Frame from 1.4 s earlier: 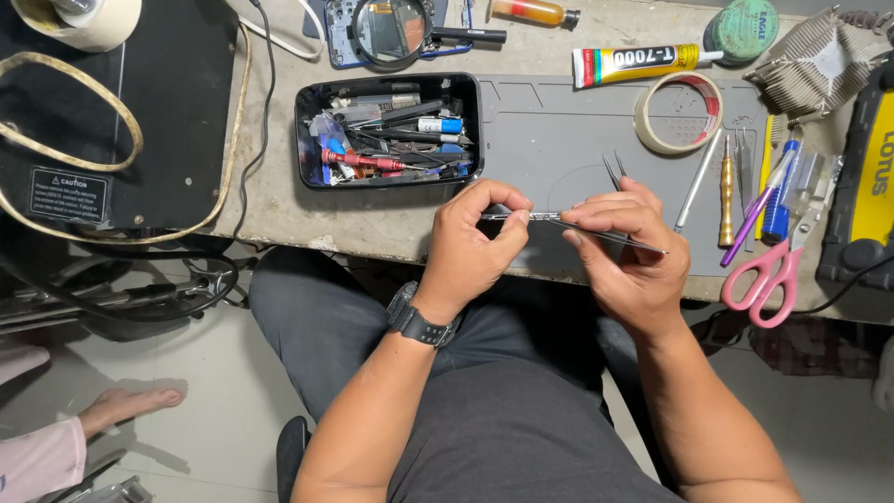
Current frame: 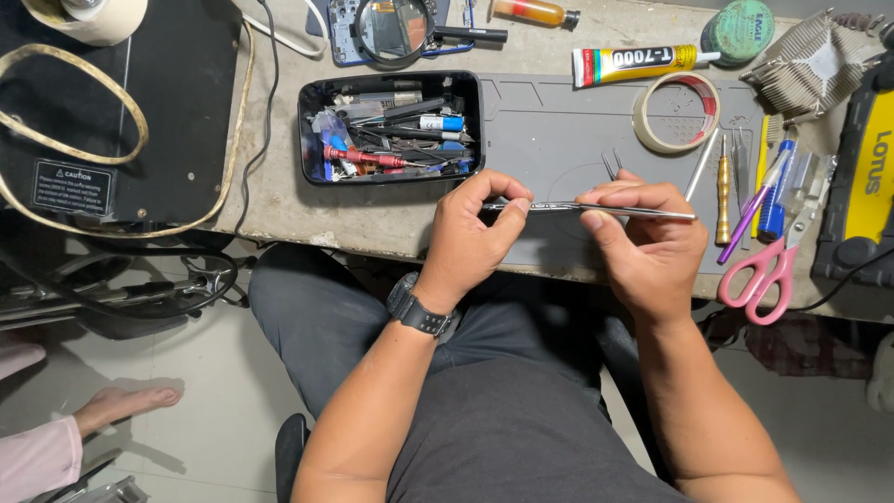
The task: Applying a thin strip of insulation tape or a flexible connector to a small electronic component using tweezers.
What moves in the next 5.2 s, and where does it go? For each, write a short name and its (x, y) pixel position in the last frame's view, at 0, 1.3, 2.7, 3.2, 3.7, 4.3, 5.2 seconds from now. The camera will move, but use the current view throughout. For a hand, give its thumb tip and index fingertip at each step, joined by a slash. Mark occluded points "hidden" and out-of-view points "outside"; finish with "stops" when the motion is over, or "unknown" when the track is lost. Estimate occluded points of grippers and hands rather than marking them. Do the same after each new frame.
long metal tweezers: (631, 211) (618, 225) (612, 223) (612, 222) (613, 221) (621, 221) (613, 222)
right hand: (582, 213)/(607, 207) (567, 222)/(592, 220) (563, 219)/(587, 220) (565, 218)/(589, 218) (565, 217)/(591, 218) (572, 224)/(602, 217) (570, 222)/(597, 216)

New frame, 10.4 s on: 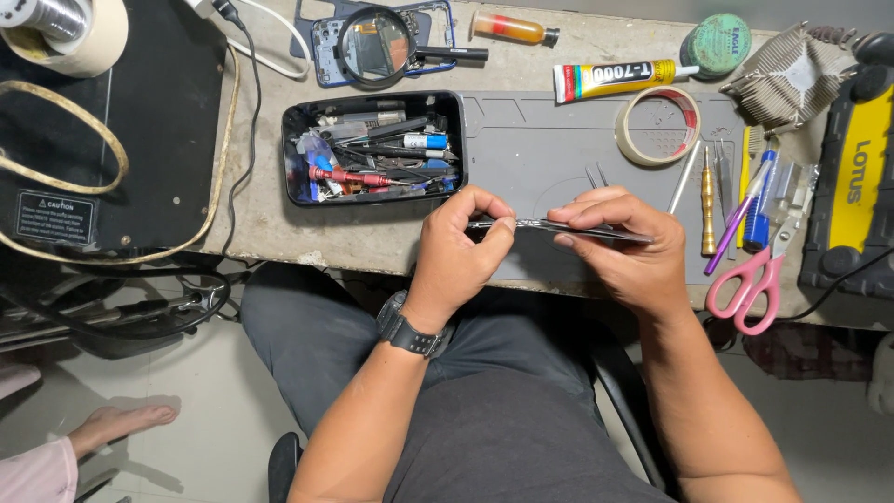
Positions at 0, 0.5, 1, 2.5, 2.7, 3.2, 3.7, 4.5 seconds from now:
long metal tweezers: (592, 233) (595, 232) (617, 231) (583, 234) stops
right hand: (550, 236)/(572, 227) (555, 239)/(578, 228) (565, 237)/(598, 222) (544, 235)/(565, 230) stops

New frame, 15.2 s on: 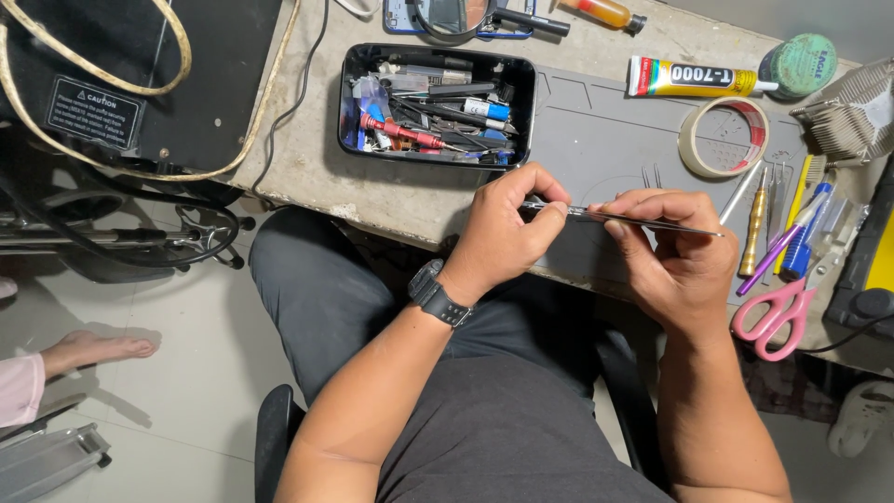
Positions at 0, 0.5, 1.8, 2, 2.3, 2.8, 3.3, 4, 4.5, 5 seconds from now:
left hand: (557, 206)/(563, 207) (563, 209)/(566, 202) (562, 209)/(564, 203) (562, 208)/(564, 204) (559, 208)/(565, 203) (558, 207)/(566, 202) (565, 219)/(563, 204) (570, 220)/(562, 204) stops

